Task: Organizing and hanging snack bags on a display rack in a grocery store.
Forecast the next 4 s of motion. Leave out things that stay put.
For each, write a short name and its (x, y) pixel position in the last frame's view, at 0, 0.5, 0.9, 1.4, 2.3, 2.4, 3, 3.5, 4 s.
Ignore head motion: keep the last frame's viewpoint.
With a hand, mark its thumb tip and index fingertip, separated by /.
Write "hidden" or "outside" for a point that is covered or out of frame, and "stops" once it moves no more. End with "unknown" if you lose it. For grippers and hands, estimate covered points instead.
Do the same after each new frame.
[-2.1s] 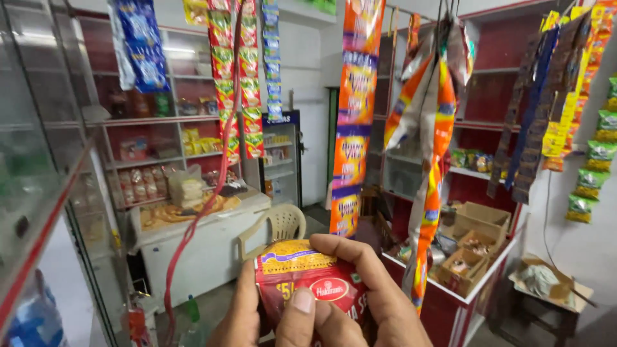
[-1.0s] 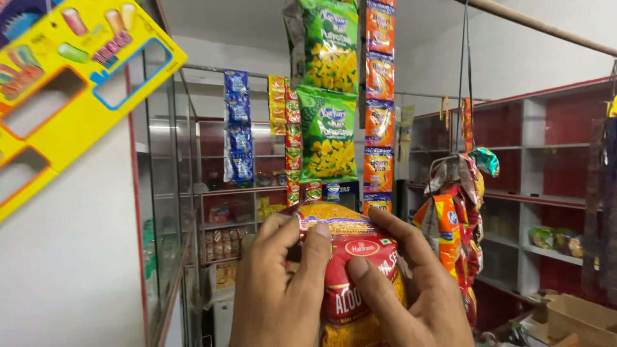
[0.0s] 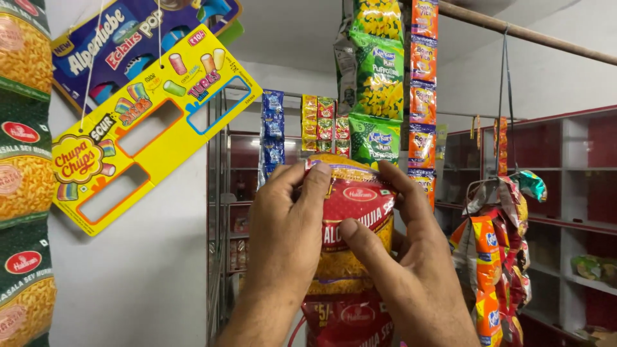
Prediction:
strip of red Aloo Bhujia Sev snack packets: (347, 255) (342, 244) (332, 202) (331, 185) (327, 211) (326, 208) (327, 168) (301, 157) (299, 141)
left hand: (322, 163)/(331, 171) (310, 145)/(317, 152) (306, 84)/(309, 100) (321, 76)/(297, 80) (313, 96)/(300, 82) (312, 95)/(299, 81) (312, 44)/(285, 35) (296, 42)/(283, 13) (305, 21)/outside
right hand: (348, 226)/(377, 170) (322, 219)/(368, 146) (329, 122)/(355, 87) (323, 84)/(346, 63) (324, 105)/(342, 82) (324, 107)/(343, 82) (318, 54)/(342, 25) (310, 57)/(337, 14) (312, 35)/outside

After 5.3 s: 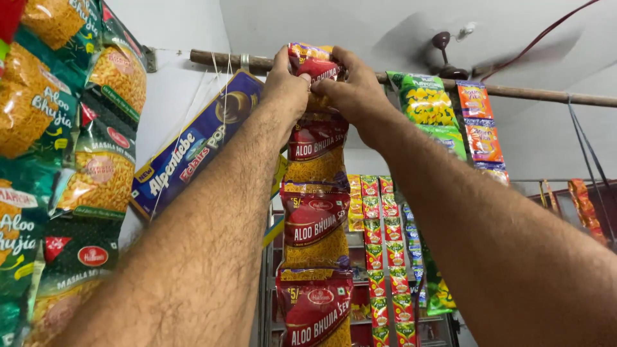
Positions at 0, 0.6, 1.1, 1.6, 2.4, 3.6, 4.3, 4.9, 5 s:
strip of red Aloo Bhujia Sev snack packets: (315, 198) (316, 203) (324, 175) (320, 178) (318, 182) (329, 180) (323, 184) (317, 181) (318, 182)
left hand: (306, 79)/(286, 44) (306, 93)/(286, 40) (312, 62)/(322, 19) (314, 80)/(313, 31) (309, 51)/(300, 34) (316, 60)/(307, 25) (307, 58)/(305, 48) (307, 59)/(298, 44) (310, 59)/(298, 43)
right hand: (317, 84)/(334, 51) (319, 90)/(328, 60) (326, 62)/(342, 10) (320, 55)/(334, 30) (327, 74)/(330, 42) (327, 51)/(335, 44) (317, 34)/(325, 50) (320, 62)/(334, 45) (321, 66)/(339, 44)

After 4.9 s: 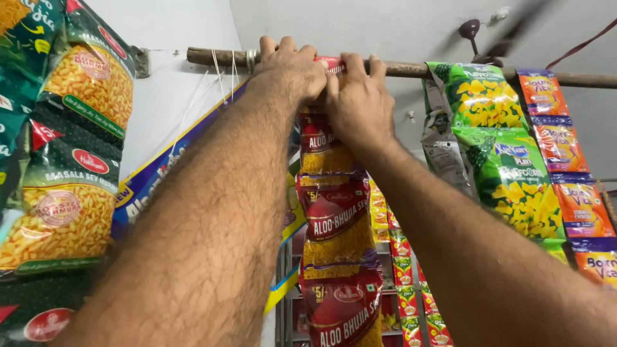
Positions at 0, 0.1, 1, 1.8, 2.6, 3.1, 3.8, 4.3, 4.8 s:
strip of red Aloo Bhujia Sev snack packets: (335, 207) (336, 208) (335, 199) (339, 210) (354, 214) (354, 230) (358, 252) (374, 280) (387, 285)
left hand: (321, 75)/(311, 62) (324, 75)/(312, 60) (313, 71)/(306, 59) (326, 97)/(306, 62) (356, 139)/(331, 112) (347, 168)/(324, 131) (351, 226)/(316, 200) (364, 249)/(337, 242) (372, 285)/(341, 245)
right hand: (334, 77)/(349, 59) (335, 80)/(354, 57) (312, 112)/(344, 109) (317, 169)/(353, 145) (349, 178)/(375, 174) (362, 189)/(375, 190) (373, 233)/(367, 245) (381, 277)/(380, 273) (403, 290)/(392, 299)

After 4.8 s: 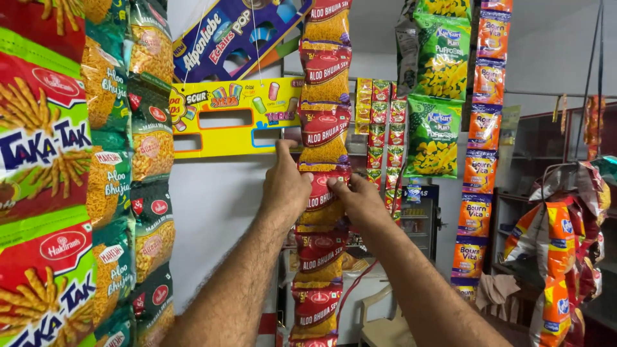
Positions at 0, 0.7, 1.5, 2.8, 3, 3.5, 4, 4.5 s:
strip of red Aloo Bhujia Sev snack packets: (322, 175) (325, 195) (303, 235) (297, 222) (301, 227) (304, 215) (303, 214) (309, 222)
left hand: (311, 175)/(293, 147) (313, 208)/(302, 199) (295, 290)/(287, 279) (292, 283)/(279, 284) (292, 290)/(281, 286) (289, 292)/(281, 290) (288, 313)/(279, 300) (286, 326)/(280, 308)
right hand: (330, 179)/(326, 183) (325, 211)/(333, 206) (306, 293)/(310, 283) (298, 281)/(305, 282) (300, 283)/(307, 291) (298, 296)/(308, 292) (304, 310)/(309, 305) (306, 316)/(312, 308)

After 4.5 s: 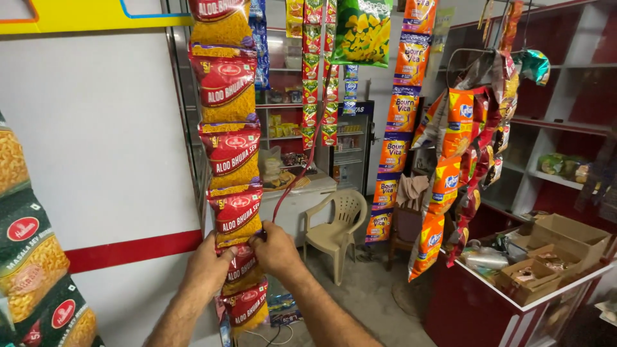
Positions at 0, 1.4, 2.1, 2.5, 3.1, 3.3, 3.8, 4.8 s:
strip of red Aloo Bhujia Sev snack packets: (232, 164) (225, 171) (227, 181) (215, 213) stops
left hand: (235, 249)/(225, 233) (238, 284)/(222, 270) (234, 314)/(218, 313) (240, 336)/(224, 341) (268, 335)/(256, 325) (274, 336)/(261, 327) (274, 341)/(263, 331) outside/(276, 335)
right hand: (253, 238)/(258, 228) (247, 275)/(258, 258) (242, 311)/(264, 280) (251, 319)/(269, 279) (272, 318)/(281, 294) (272, 318)/(281, 299) (284, 329)/(293, 307) (297, 346)/(301, 318)

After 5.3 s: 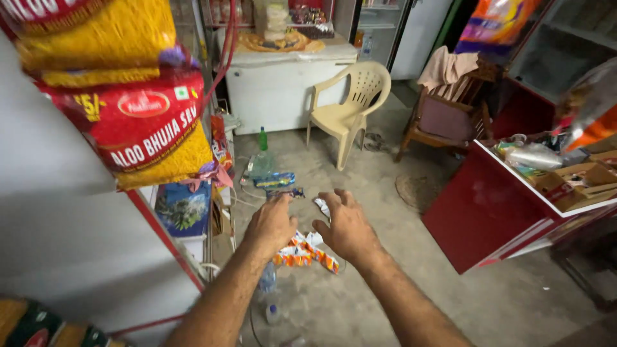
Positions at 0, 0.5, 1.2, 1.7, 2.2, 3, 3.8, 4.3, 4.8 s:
left hand: (294, 218)/(289, 198) (289, 223)/(284, 210) (297, 218)/(292, 205) (295, 214)/(289, 197) (303, 204)/(294, 194) (313, 196)/(302, 188) (318, 188)/(306, 183) (327, 191)/(314, 186) (335, 194)/(321, 191)
right hand: (316, 224)/(322, 193) (301, 227)/(303, 204) (306, 225)/(307, 199) (305, 218)/(310, 187) (317, 201)/(315, 179) (329, 194)/(322, 175) (338, 185)/(327, 170) (345, 185)/(331, 171) (352, 185)/(339, 172)

